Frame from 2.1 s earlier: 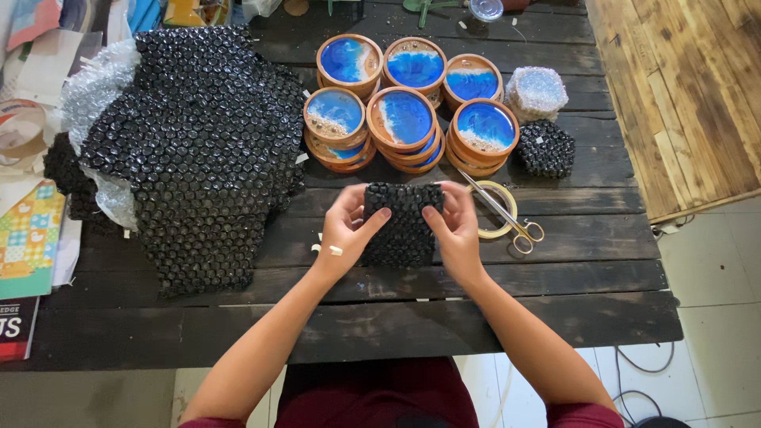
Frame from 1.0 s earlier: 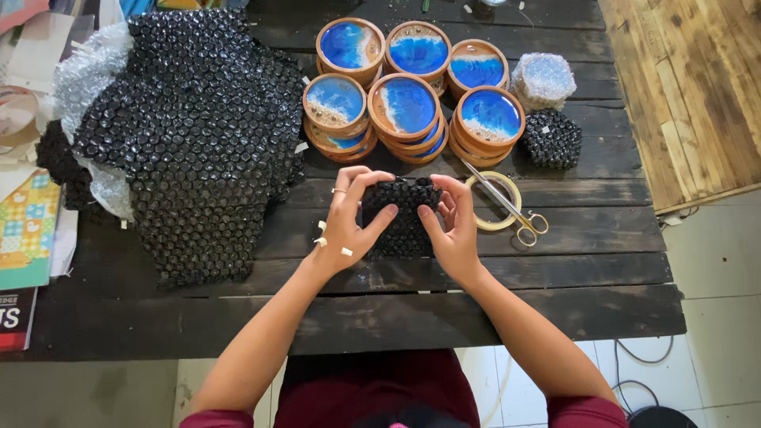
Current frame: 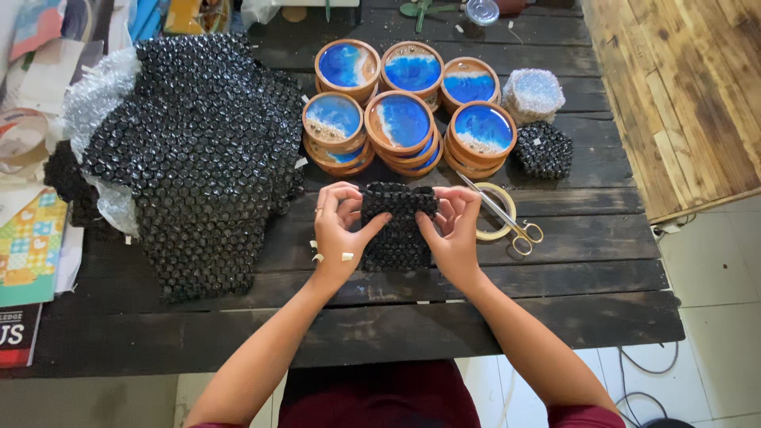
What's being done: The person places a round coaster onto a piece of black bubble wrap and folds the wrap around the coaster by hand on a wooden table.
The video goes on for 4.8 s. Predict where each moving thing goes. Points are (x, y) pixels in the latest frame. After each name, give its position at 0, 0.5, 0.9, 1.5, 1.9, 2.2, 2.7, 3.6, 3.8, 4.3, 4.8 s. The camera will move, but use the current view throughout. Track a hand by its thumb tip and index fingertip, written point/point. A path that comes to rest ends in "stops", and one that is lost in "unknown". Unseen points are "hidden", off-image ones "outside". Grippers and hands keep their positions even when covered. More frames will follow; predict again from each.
coaster wrapped in black bubble wrap: (398, 226) (398, 229) (398, 229) (407, 227) (392, 214) (391, 232) (394, 222) (392, 230) (396, 242) (402, 253) (400, 250)
small piece of masking tape: (347, 257) (349, 261) (338, 254) (333, 252) (338, 267) (340, 304) (334, 271) (329, 251) (333, 253) (338, 256) (342, 262)
left hand: (388, 213)/(356, 199) (390, 217)/(374, 200) (386, 210)/(378, 200) (395, 222)/(384, 198) (384, 228)/(385, 230) (375, 261)/(378, 270) (370, 213)/(367, 209) (382, 219)/(371, 201) (386, 220)/(379, 208) (389, 222)/(370, 212) (395, 233)/(391, 207)
right hand: (421, 214)/(450, 197) (423, 211)/(429, 203) (425, 206)/(425, 203) (432, 210)/(441, 208) (417, 230)/(414, 227) (416, 268)/(409, 271) (412, 232)/(420, 208) (408, 226)/(411, 209) (422, 217)/(418, 208) (419, 219)/(424, 226) (414, 218)/(418, 204)

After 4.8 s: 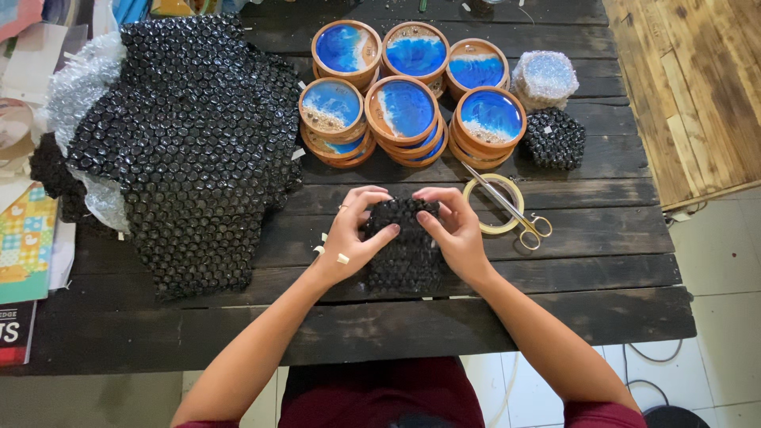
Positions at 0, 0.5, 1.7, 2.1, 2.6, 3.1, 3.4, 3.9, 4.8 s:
small piece of masking tape: (342, 258) (338, 253) (328, 236) (347, 252) (344, 247) (338, 249) (337, 249) (317, 239) (334, 246)
left hand: (397, 228)/(393, 201) (398, 227)/(382, 212) (382, 202)/(374, 185) (409, 229)/(390, 196) (405, 238)/(383, 193) (399, 237)/(374, 191) (399, 233)/(375, 194) (369, 196)/(373, 202) (386, 212)/(382, 203)
right hand: (418, 212)/(422, 198) (420, 210)/(432, 210) (425, 200)/(443, 192) (420, 201)/(435, 193) (422, 205)/(419, 205) (398, 244)/(403, 219) (404, 233)/(402, 211) (402, 239)/(406, 219) (409, 234)/(411, 211)

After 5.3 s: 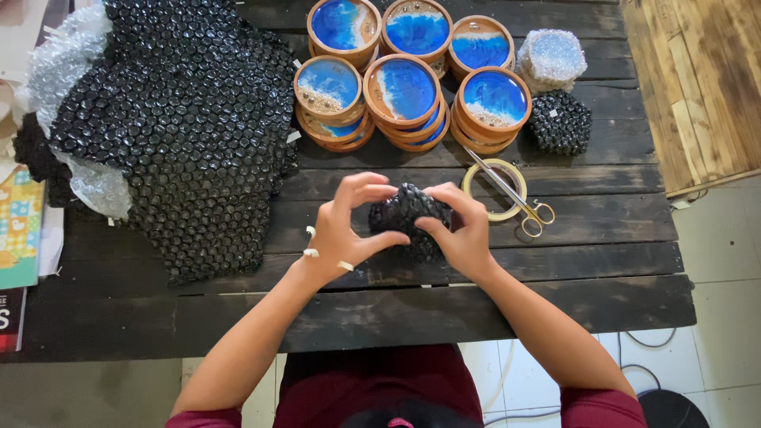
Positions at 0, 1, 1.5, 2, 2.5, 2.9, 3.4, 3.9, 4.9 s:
coaster wrapped in black bubble wrap: (408, 220) (392, 192) (401, 186) (396, 188) (402, 183) (404, 190) (396, 194) (404, 199) (414, 204)
small piece of masking tape: (346, 265) (335, 256) (342, 254) (360, 258) (373, 255) (358, 247) (336, 247) (342, 250) (361, 256)
left hand: (412, 237)/(384, 181) (379, 226)/(385, 215) (369, 202)/(382, 200) (395, 212)/(386, 202) (388, 202)/(387, 201) (370, 193)/(380, 191) (371, 212)/(386, 189) (367, 225)/(394, 184) (404, 220)/(399, 215)
right hand: (413, 218)/(424, 195) (403, 208)/(402, 201) (405, 208)/(411, 202) (406, 192)/(414, 198) (403, 189)/(411, 192) (410, 199)/(407, 188) (402, 201)/(401, 193) (402, 231)/(406, 225) (421, 219)/(421, 219)

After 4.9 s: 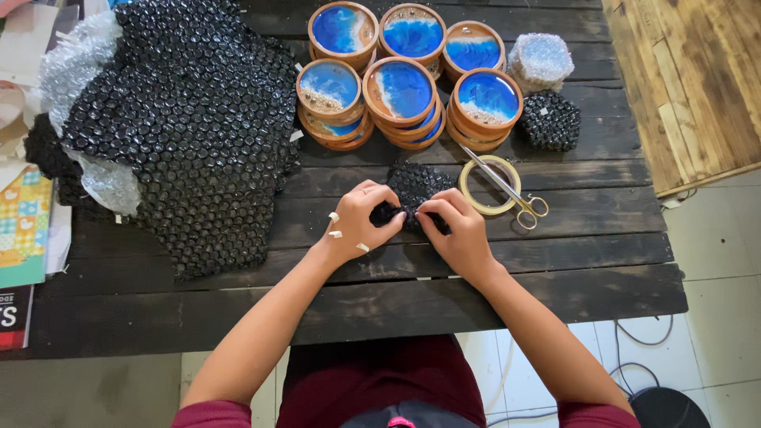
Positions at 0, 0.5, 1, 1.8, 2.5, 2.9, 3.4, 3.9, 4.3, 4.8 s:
small piece of masking tape: (363, 247) (356, 231) (355, 226) (380, 290) (381, 269) (382, 268) (428, 218) (416, 217) stops
left hand: (403, 212)/(398, 207) (396, 202)/(394, 194) (388, 193)/(388, 189) (405, 233)/(393, 209) (408, 219)/(396, 203) (406, 219)/(394, 206) (404, 217)/(394, 207) (405, 217)/(393, 208) (404, 218)/(394, 209) (403, 226)/(395, 203)
right hand: (420, 210)/(420, 210) (423, 200)/(443, 204) (426, 211)/(437, 208) (417, 216)/(422, 217) (415, 217)/(418, 215) (379, 271)/(389, 261) (428, 215)/(437, 213) (416, 218)/(426, 216) stops

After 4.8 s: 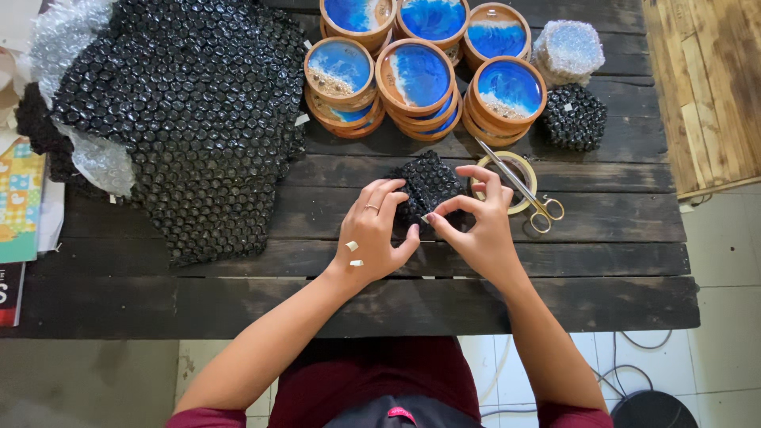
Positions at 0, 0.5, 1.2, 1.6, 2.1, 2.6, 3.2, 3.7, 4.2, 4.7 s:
coaster wrapped in black bubble wrap: (427, 188) (426, 188) (427, 189) (429, 189) (426, 197) (423, 200) stops
small piece of masking tape: (426, 219) (433, 211) (446, 200) (459, 190) (453, 192) (452, 197) (456, 197) (451, 212) (429, 220) (431, 218)
left hand: (412, 224)/(406, 200) (420, 226)/(408, 203) (418, 216)/(423, 200) (412, 226)/(426, 203) (417, 226)/(419, 214) (418, 234)/(417, 225) (422, 228)/(418, 224) (420, 223)/(419, 220) (420, 227)/(417, 224) (420, 231)/(409, 209)
right hand: (429, 218)/(437, 216) (434, 210)/(442, 209) (447, 199)/(456, 197) (462, 187)/(470, 188) (460, 188)/(464, 195) (453, 194)/(456, 201) (461, 193)/(460, 196) (449, 209)/(455, 214) (433, 219)/(441, 219) (430, 220)/(446, 211)

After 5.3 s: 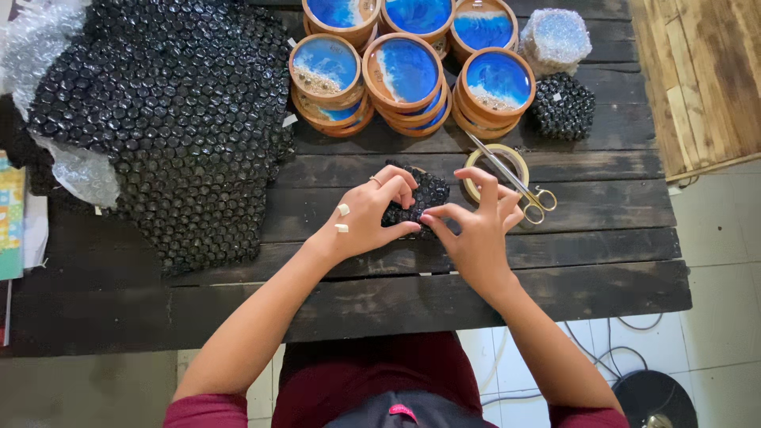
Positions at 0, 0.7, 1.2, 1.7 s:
coaster wrapped in black bubble wrap: (415, 201) (409, 202) (388, 195) (382, 196)
left hand: (413, 229)/(402, 207) (379, 217)/(371, 201) (376, 205)/(371, 201) (378, 208)/(372, 195)
right hand: (424, 215)/(437, 218) (423, 221)/(428, 214) (390, 209)/(393, 204) (389, 207)/(395, 203)

